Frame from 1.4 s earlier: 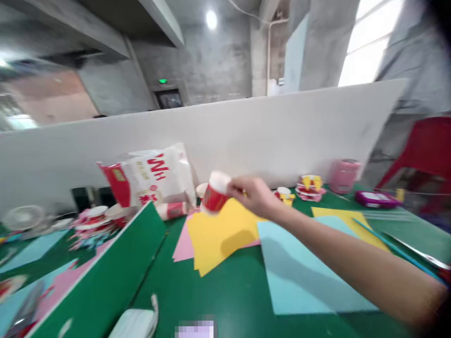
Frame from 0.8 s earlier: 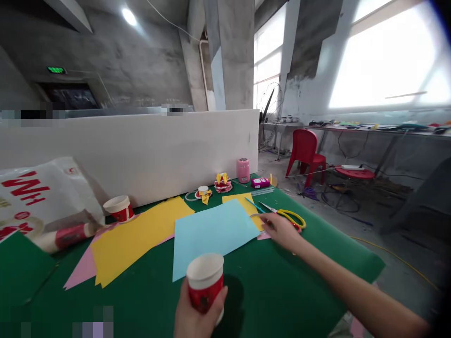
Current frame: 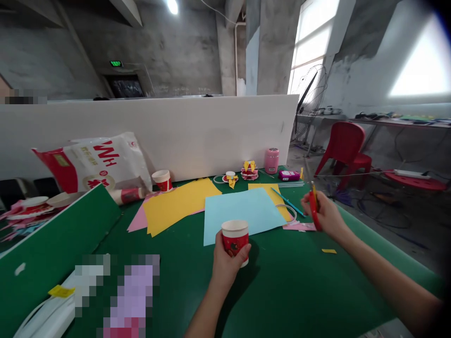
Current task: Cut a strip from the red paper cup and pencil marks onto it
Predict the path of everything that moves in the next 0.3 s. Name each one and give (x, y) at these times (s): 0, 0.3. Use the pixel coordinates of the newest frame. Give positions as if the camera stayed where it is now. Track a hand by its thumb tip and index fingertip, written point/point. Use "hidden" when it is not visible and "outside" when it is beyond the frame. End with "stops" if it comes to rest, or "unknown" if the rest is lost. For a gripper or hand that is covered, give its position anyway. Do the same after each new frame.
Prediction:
scissors with red and yellow handles: (314, 201) (257, 234)
right hand: (302, 207)/(303, 204) (247, 241)/(251, 232)

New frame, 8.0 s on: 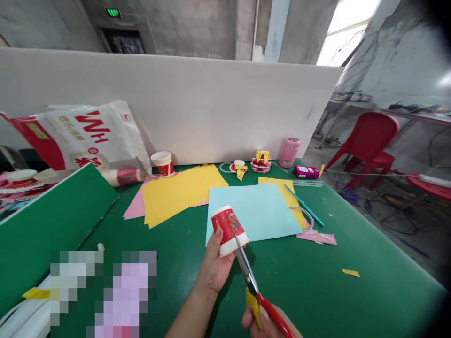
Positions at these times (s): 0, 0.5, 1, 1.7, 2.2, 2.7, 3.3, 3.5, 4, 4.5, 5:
red paper cup: (229, 231) (221, 230) (211, 222) (247, 244) (249, 246) (246, 244) (235, 237) (236, 238) stops
scissors with red and yellow handles: hidden hidden (275, 262) (274, 236) (279, 232) (278, 231) (282, 247) (281, 245) (281, 243) stops
left hand: (221, 228)/(230, 221) (214, 226)/(215, 213) (210, 224)/(204, 213) (254, 253)/(239, 219) (264, 257)/(255, 232) (255, 249)/(244, 227) (245, 241)/(230, 222) stops

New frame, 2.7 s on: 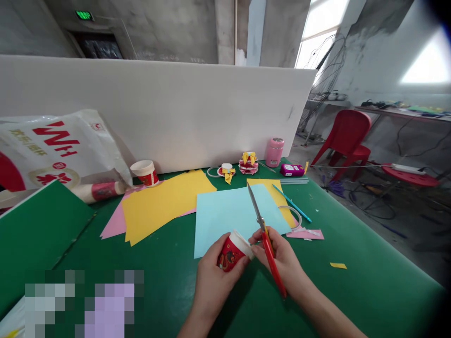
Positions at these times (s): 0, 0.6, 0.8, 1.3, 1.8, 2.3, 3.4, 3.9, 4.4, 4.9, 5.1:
red paper cup: (234, 253) (222, 246) (224, 247) (225, 248) (226, 249) (226, 249) (227, 247) (228, 248) (227, 247) (232, 260) (232, 258)
scissors with red and yellow handles: (265, 235) (271, 251) (270, 249) (270, 247) (269, 246) (267, 246) (269, 244) (269, 245) (267, 248) (269, 246) (272, 249)
left hand: (244, 256)/(232, 234) (233, 249)/(218, 231) (235, 249)/(220, 231) (236, 251)/(219, 231) (236, 252)/(220, 233) (236, 251)/(220, 231) (238, 251)/(224, 230) (237, 250)/(223, 230) (238, 249)/(223, 230) (238, 251)/(236, 237) (239, 254)/(234, 236)
right hand: (252, 248)/(256, 242) (271, 267)/(274, 243) (270, 265)/(274, 238) (270, 264)/(272, 234) (270, 264)/(271, 232) (268, 262)/(270, 233) (269, 262)/(273, 231) (270, 262)/(273, 233) (270, 265)/(272, 239) (273, 262)/(273, 238) (276, 266)/(276, 240)

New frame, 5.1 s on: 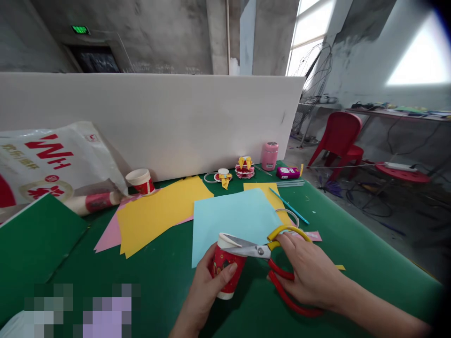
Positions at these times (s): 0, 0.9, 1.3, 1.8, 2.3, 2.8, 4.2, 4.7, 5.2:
red paper cup: (229, 266) (233, 282) (233, 275) (233, 276) (234, 273) (244, 272) (235, 278) (234, 278) (233, 290)
scissors with red and yellow handles: (269, 254) (273, 265) (277, 267) (279, 271) (282, 273) (286, 276) (274, 272) (274, 275) (280, 284)
left hand: (235, 262)/(231, 243) (240, 277)/(234, 243) (246, 280)/(234, 240) (246, 280)/(235, 242) (249, 280)/(234, 243) (260, 286)/(243, 242) (250, 288)/(239, 255) (251, 288)/(239, 256) (246, 305)/(243, 268)
right hand: (274, 272)/(273, 245) (277, 288)/(273, 250) (283, 291)/(278, 255) (285, 291)/(281, 260) (287, 294)/(285, 265) (289, 305)/(288, 267) (274, 297)/(274, 259) (275, 302)/(276, 269) (282, 312)/(282, 277)

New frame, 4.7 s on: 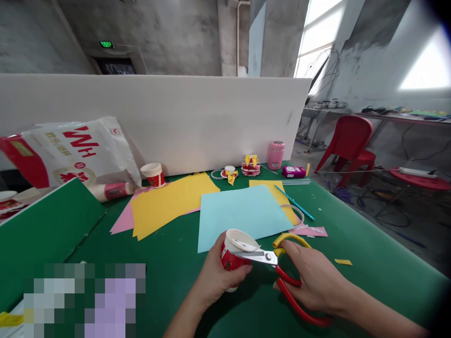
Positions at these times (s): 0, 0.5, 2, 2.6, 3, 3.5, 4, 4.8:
red paper cup: (237, 257) (237, 266) (237, 275) (239, 267) (239, 265) (239, 264) (236, 274) (236, 263)
scissors with red and yellow handles: (276, 260) (282, 268) (285, 274) (283, 268) (280, 266) (281, 267) (283, 272) (279, 265)
left hand: (254, 265)/(243, 239) (248, 278)/(246, 249) (247, 287)/(246, 254) (253, 281)/(245, 246) (254, 276)/(244, 244) (252, 276)/(245, 245) (246, 283)/(245, 252) (251, 276)/(242, 244)
right hand: (277, 283)/(279, 256) (284, 292)/(285, 262) (287, 298)/(285, 267) (283, 294)/(281, 257) (280, 295)/(278, 249) (280, 293)/(281, 260) (283, 298)/(284, 267) (279, 291)/(277, 255)

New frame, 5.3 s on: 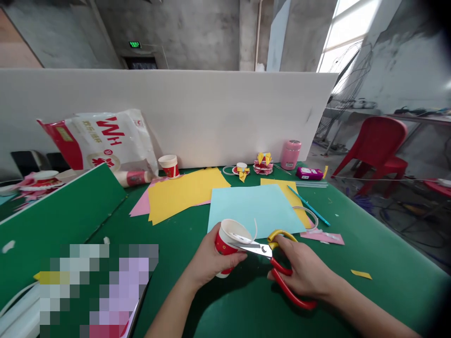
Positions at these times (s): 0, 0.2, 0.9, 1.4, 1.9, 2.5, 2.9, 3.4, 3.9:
left hand: (246, 255)/(239, 232) (246, 254)/(239, 233) (252, 258)/(243, 232) (243, 269)/(242, 237) (251, 264)/(241, 233) (254, 264)/(245, 235) (253, 263)/(244, 233) (245, 257)/(240, 229) (247, 263)/(241, 235)
right hand: (270, 273)/(275, 254) (271, 274)/(276, 256) (273, 277)/(275, 254) (275, 280)/(277, 256) stops

